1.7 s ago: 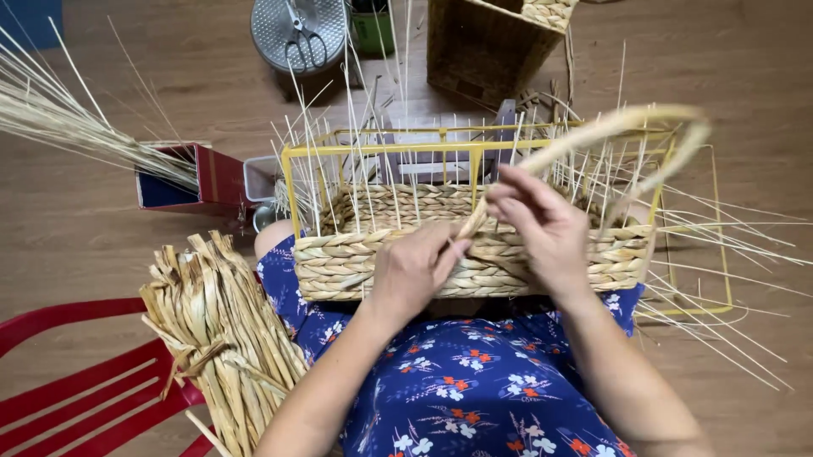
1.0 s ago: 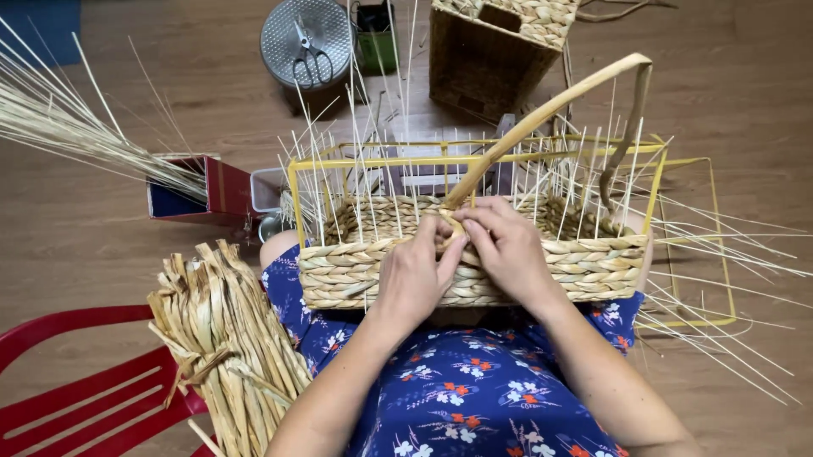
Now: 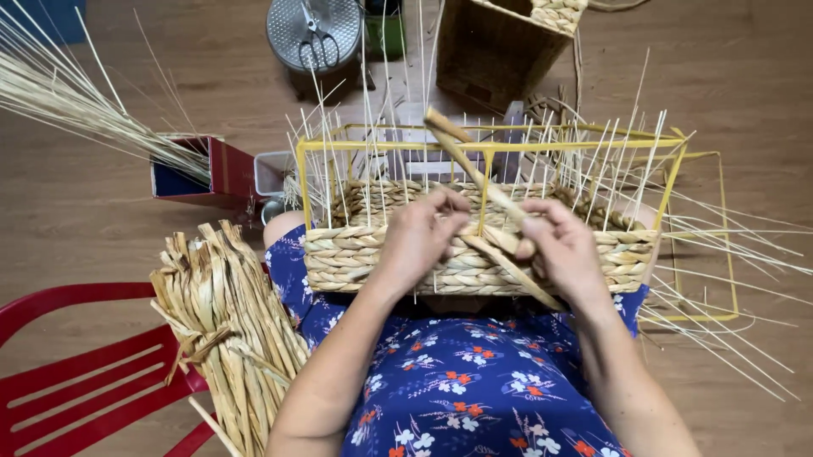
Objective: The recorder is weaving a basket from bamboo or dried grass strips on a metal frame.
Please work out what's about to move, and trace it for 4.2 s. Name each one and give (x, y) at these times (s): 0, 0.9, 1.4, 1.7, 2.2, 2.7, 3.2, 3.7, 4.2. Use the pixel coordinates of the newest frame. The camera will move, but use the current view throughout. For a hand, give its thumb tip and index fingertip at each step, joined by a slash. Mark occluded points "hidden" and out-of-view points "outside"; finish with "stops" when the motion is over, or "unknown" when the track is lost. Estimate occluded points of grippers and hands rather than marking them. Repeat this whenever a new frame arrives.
partly woven basket on yellow metal frame: (480, 216) (468, 216) (474, 212) (472, 213) (471, 201) (472, 203) (453, 212) (453, 218) (456, 212)
thick pale dried grass strand: (480, 178) (560, 203) (580, 190) (591, 214) (633, 260) (520, 277) (520, 277) (484, 258) (498, 266)
thin brownish dried grass strand: (511, 269) (519, 264) (519, 264) (519, 264) (519, 264) (519, 264) (507, 259) (561, 157) (569, 195)
left hand: (459, 215)/(461, 204) (301, 218)/(303, 213) (310, 231)/(311, 224) (303, 230)/(307, 224) (308, 231)/(314, 227) (312, 236)/(313, 228) (437, 245)/(457, 219) (468, 229)/(464, 217) (468, 227)/(468, 223)
right hand: (526, 222)/(520, 208) (560, 260)/(548, 240) (604, 242)/(589, 236) (568, 253)/(554, 225) (717, 256)/(713, 250) (660, 274)/(641, 269) (540, 268)/(538, 250) (503, 242)/(495, 227) (525, 221)/(520, 210)

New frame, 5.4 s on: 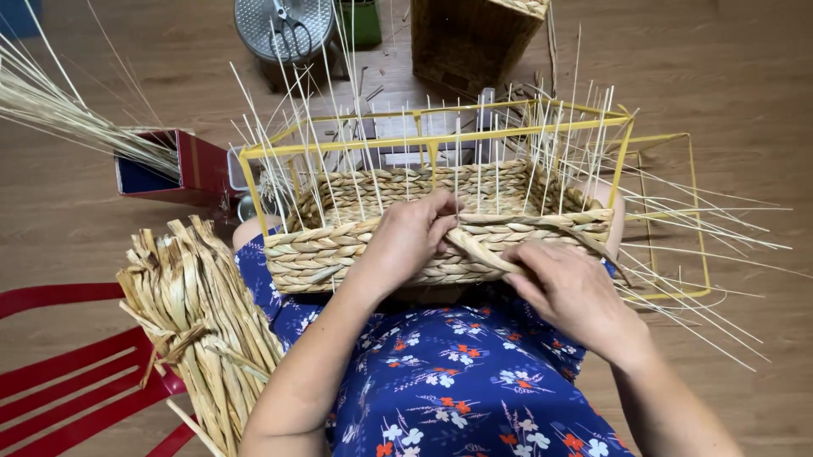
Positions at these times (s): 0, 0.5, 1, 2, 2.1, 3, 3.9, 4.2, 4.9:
thick pale dried grass strand: (493, 259) (516, 297) (503, 301) (581, 185) (583, 177) (583, 196) (583, 230) (610, 240) (593, 257)
thin brownish dried grass strand: (553, 225) (561, 188) (542, 221) (494, 234) (497, 235) (517, 242) (506, 259) (528, 211) (610, 209)
left hand: (458, 218)/(460, 205) (452, 209)/(452, 207) (457, 216)/(467, 212) (475, 217)/(466, 212) (470, 223)/(465, 215) (473, 215)/(472, 208) (478, 225)/(480, 206) (495, 217)/(487, 212) (485, 219)/(487, 212)
right hand: (511, 276)/(516, 255) (487, 233)/(488, 221) (489, 236)/(492, 211) (513, 234)/(505, 215) (502, 217)/(495, 204) (539, 235)/(531, 218) (524, 272)/(532, 256) (542, 238)/(541, 221) (522, 217)/(516, 206)

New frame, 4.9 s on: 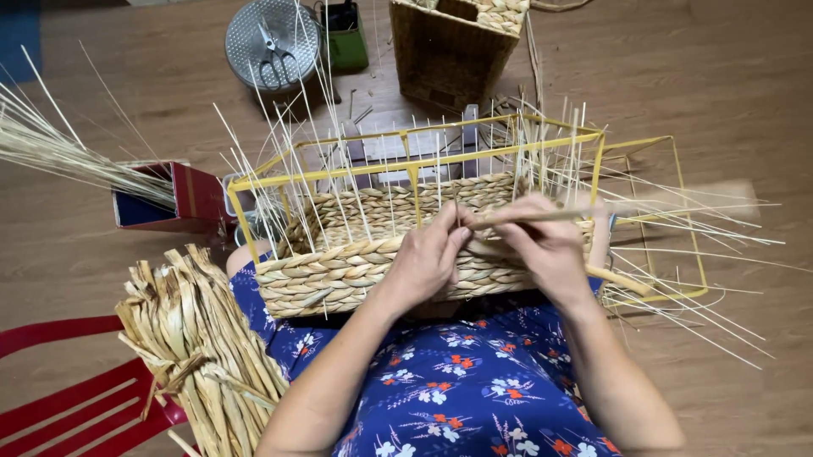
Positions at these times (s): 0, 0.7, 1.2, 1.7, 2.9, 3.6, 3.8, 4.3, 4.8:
thick pale dried grass strand: (559, 260) (526, 258) (523, 256) (512, 228) (576, 237) (540, 237) (545, 236) (547, 241) (532, 255)
thin brownish dried grass strand: (584, 212) (518, 236) (549, 230) hidden (522, 264) (548, 284) (551, 284) (568, 238) (585, 191)
left hand: (466, 230)/(468, 223) (484, 220)/(486, 228) (484, 247)/(478, 197) (505, 236)/(494, 234) (486, 235)/(489, 229) (504, 223)/(510, 220) (483, 213)/(480, 197) (529, 243)/(528, 234) (509, 233)/(507, 231)
right hand: (502, 225)/(496, 215) (534, 242)/(541, 229) (544, 268)/(550, 247) (522, 231)/(528, 231) (542, 209)/(536, 206) (556, 240)/(569, 235) (566, 248)/(583, 235) (563, 248)/(565, 235) (539, 227)/(539, 215)

